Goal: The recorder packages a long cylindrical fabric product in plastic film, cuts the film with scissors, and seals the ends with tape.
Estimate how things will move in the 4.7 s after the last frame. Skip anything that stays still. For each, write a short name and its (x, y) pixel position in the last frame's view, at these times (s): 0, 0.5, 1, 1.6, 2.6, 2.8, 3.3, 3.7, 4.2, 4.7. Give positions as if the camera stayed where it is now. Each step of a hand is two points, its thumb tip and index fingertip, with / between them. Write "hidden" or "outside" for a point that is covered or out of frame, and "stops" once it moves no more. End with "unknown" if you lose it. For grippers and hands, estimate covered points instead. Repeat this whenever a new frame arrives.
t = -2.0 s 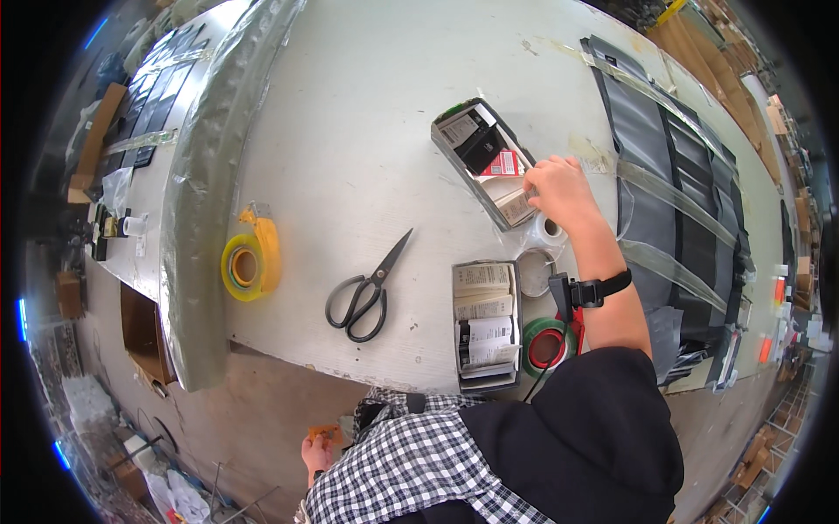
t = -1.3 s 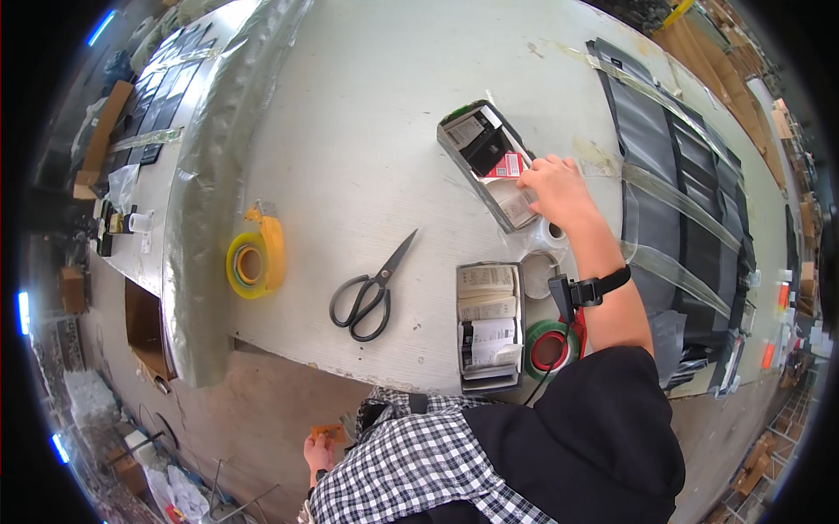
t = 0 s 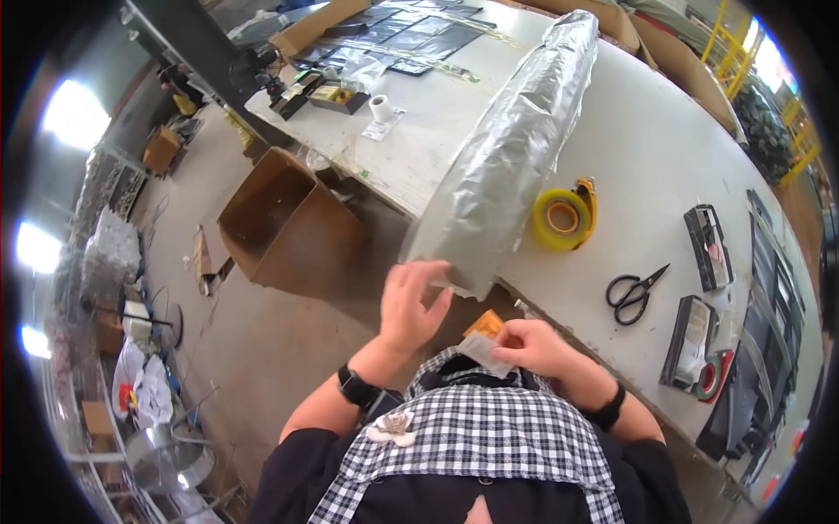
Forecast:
long roll in grey-green plastic sleeve: (509, 151) (529, 139) (524, 138) (516, 158) (527, 127) (504, 149) (476, 167) (481, 145) (482, 137) (473, 155)
yellow tape dispenser with tape roll: (565, 216) (565, 216) (565, 216) (565, 216) (565, 216) (565, 216) (565, 216) (565, 216) (577, 233) (398, 218)
left hand: (458, 294)/(458, 270) (433, 261)/(441, 251) (405, 253)/(415, 242) (426, 203)/(432, 202) (458, 182)/(456, 190) (418, 213)/(419, 219) (378, 242)/(373, 245) (399, 271)/(404, 265) (404, 267)/(406, 262) (399, 208)/(418, 241)
right hand: (495, 346)/(497, 344) (478, 230)/(488, 220) (456, 239)/(455, 225) (509, 286)/(513, 264) (514, 202)/(515, 213) (475, 240)/(476, 254) (452, 282)/(445, 297) (450, 278)/(450, 295) (587, 246)/(612, 248) (430, 271)/(441, 233)

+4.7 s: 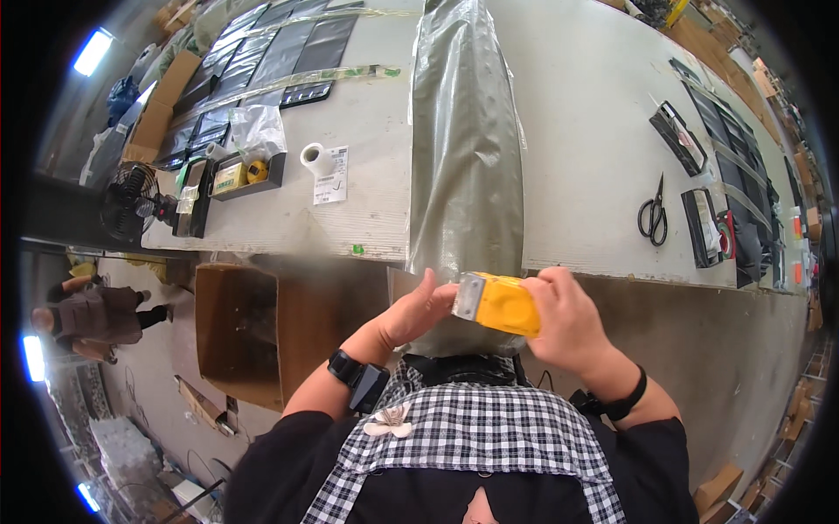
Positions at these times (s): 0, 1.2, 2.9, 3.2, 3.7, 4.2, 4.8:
long roll in grey-green plastic sleeve: (467, 164) (466, 169) (494, 170) (491, 174) (494, 168) (505, 171) (507, 170)
yellow tape dispenser with tape roll: (502, 303) (500, 318) (516, 282) (496, 283) (459, 286) (461, 292) (464, 298)
left hand: (441, 270)/(479, 290) (478, 320)/(488, 311) (470, 256)/(525, 251) (473, 256)/(523, 251) (480, 257)/(534, 253) (479, 309)/(541, 314) (484, 307)/(540, 314)
right hand: (536, 320)/(533, 283) (522, 330)/(522, 298) (484, 299)/(487, 290) (480, 290)/(485, 289) (469, 281)/(484, 283) (476, 297)/(482, 294) (478, 297)/(482, 292)

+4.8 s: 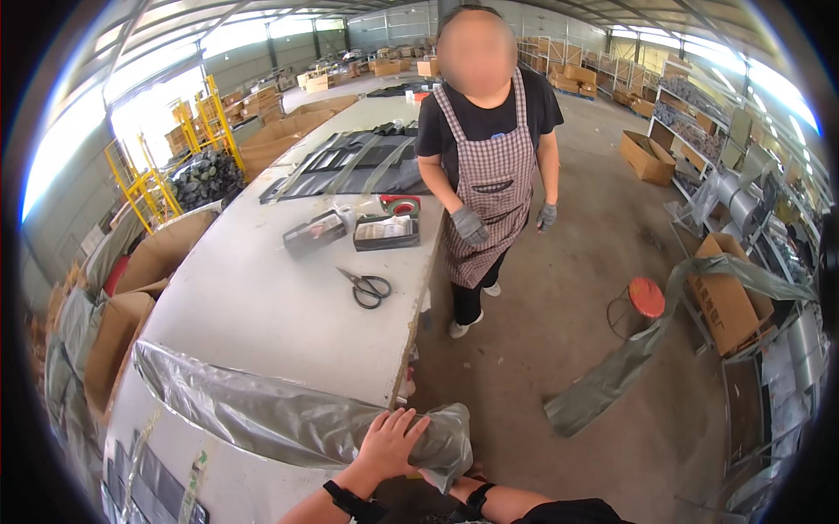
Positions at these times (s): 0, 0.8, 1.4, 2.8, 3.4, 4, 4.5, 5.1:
long roll in grey-green plastic sleeve: (299, 419) (295, 417) (296, 417) hidden (289, 418) (289, 417) (290, 421) (278, 412)
yellow tape dispenser with tape roll: (414, 474) (413, 473) (414, 471) (398, 465) (397, 466) (398, 467) (398, 473) (401, 463)
left hand: (418, 464)/(428, 419) (381, 462)/(384, 415) (383, 458)/(388, 417) unknown
right hand: (416, 461)/(415, 456) (412, 457)/(411, 452) (424, 470)/(421, 465) (391, 455)/(398, 447) (391, 455)/(398, 446) (390, 456)/(400, 445) (387, 470)/(391, 463) (389, 464)/(391, 461)

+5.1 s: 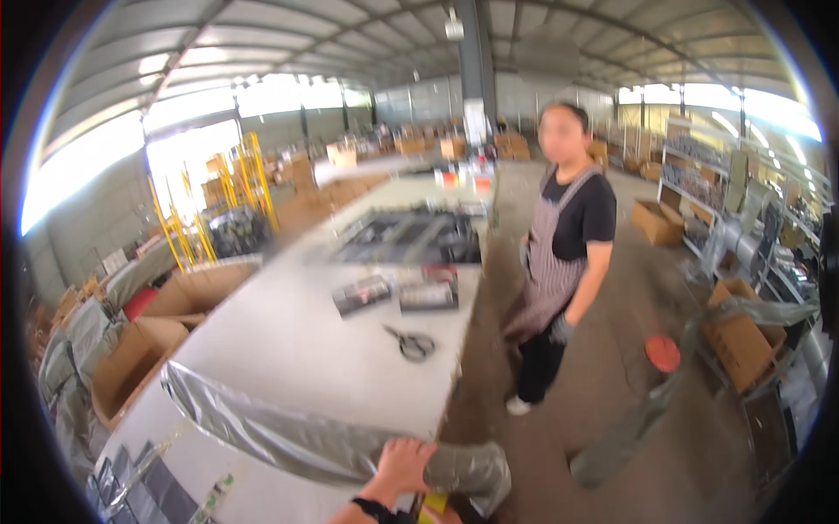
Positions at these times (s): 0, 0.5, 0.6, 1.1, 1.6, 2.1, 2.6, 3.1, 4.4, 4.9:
yellow tape dispenser with tape roll: (433, 506) (431, 509) (430, 509) (430, 513) (435, 519) (450, 472) (455, 411) (459, 426) hidden (447, 456)
left hand: (430, 486)/(433, 446) (434, 482)/(435, 445) (434, 482)/(434, 445) (432, 486)/(434, 449) (433, 484)/(434, 447) (433, 472)/(435, 445) (439, 497)/(438, 453) (452, 504)/(464, 461) (452, 502)/(465, 467) (451, 505)/(464, 472)
right hand: (421, 506)/(422, 505) (420, 505)/(422, 501) (419, 506)/(421, 503) (418, 510)/(419, 508) (422, 517)/(419, 516) (462, 457)/(436, 461) (461, 383)/(447, 387) (465, 405)/(451, 414) unknown

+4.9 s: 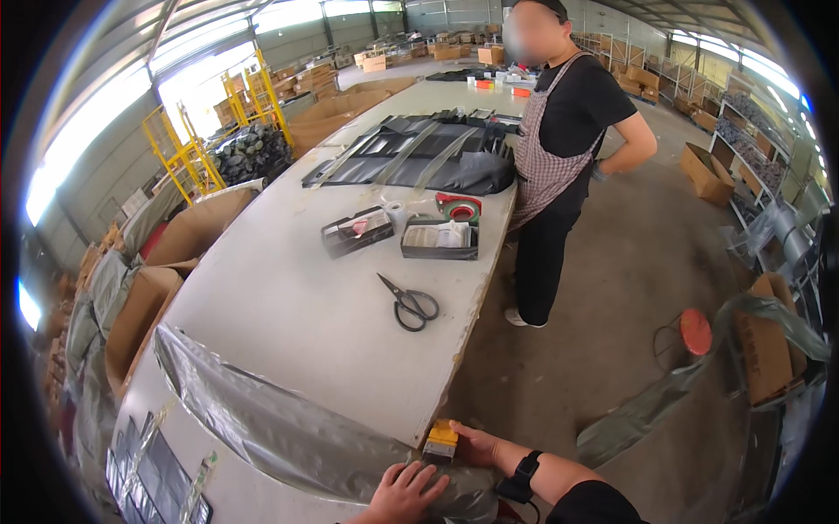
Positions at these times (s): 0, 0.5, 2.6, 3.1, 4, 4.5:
yellow tape dispenser with tape roll: (442, 440) hidden (450, 505) (457, 504) stops
left hand: (430, 509)/(451, 480) (424, 503)/(443, 462) (434, 477)/(444, 450) (433, 479)/(446, 450) (433, 483)/(447, 454) (432, 486)/(445, 456)
right hand: (452, 422)/(431, 432) (448, 487)/(430, 482) (457, 512)/(443, 482) (464, 515)/(453, 482) unknown

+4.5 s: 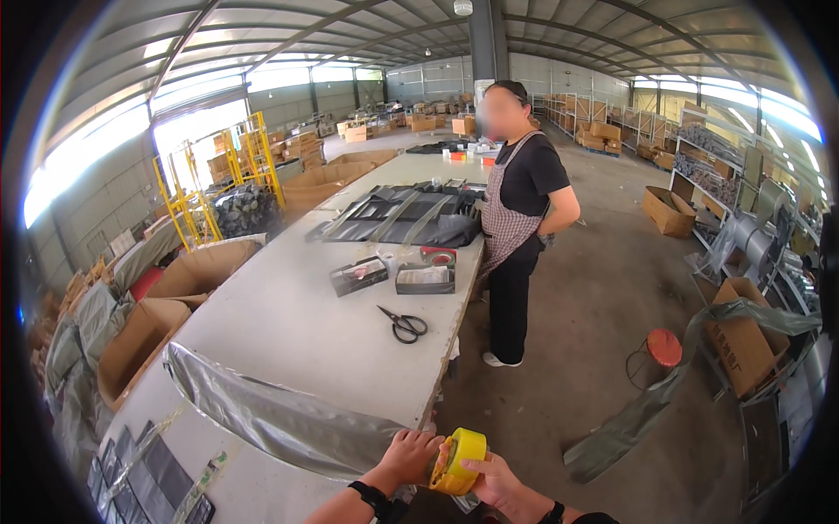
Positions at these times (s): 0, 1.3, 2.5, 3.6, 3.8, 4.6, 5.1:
long roll in grey-green plastic sleeve: (304, 427) (320, 437) (326, 437) (343, 442) (333, 444) (349, 436) (332, 440)
yellow tape dispenser with tape roll: (458, 461) hidden (476, 467) (469, 520) (497, 493) (517, 397) (507, 393)
left hand: (431, 473)/(440, 442) (440, 485)/(440, 448) (424, 476)/(441, 434) (431, 483)/(449, 446) (426, 481)/(442, 445) (436, 479)/(453, 444) (450, 501)/(465, 463)
right hand: (463, 465)/(452, 443) (462, 460)/(444, 472) (503, 472)/(459, 461) (487, 502)/(459, 515) (554, 493)/(487, 488) (509, 402)/(507, 392) (488, 415)/(506, 387)

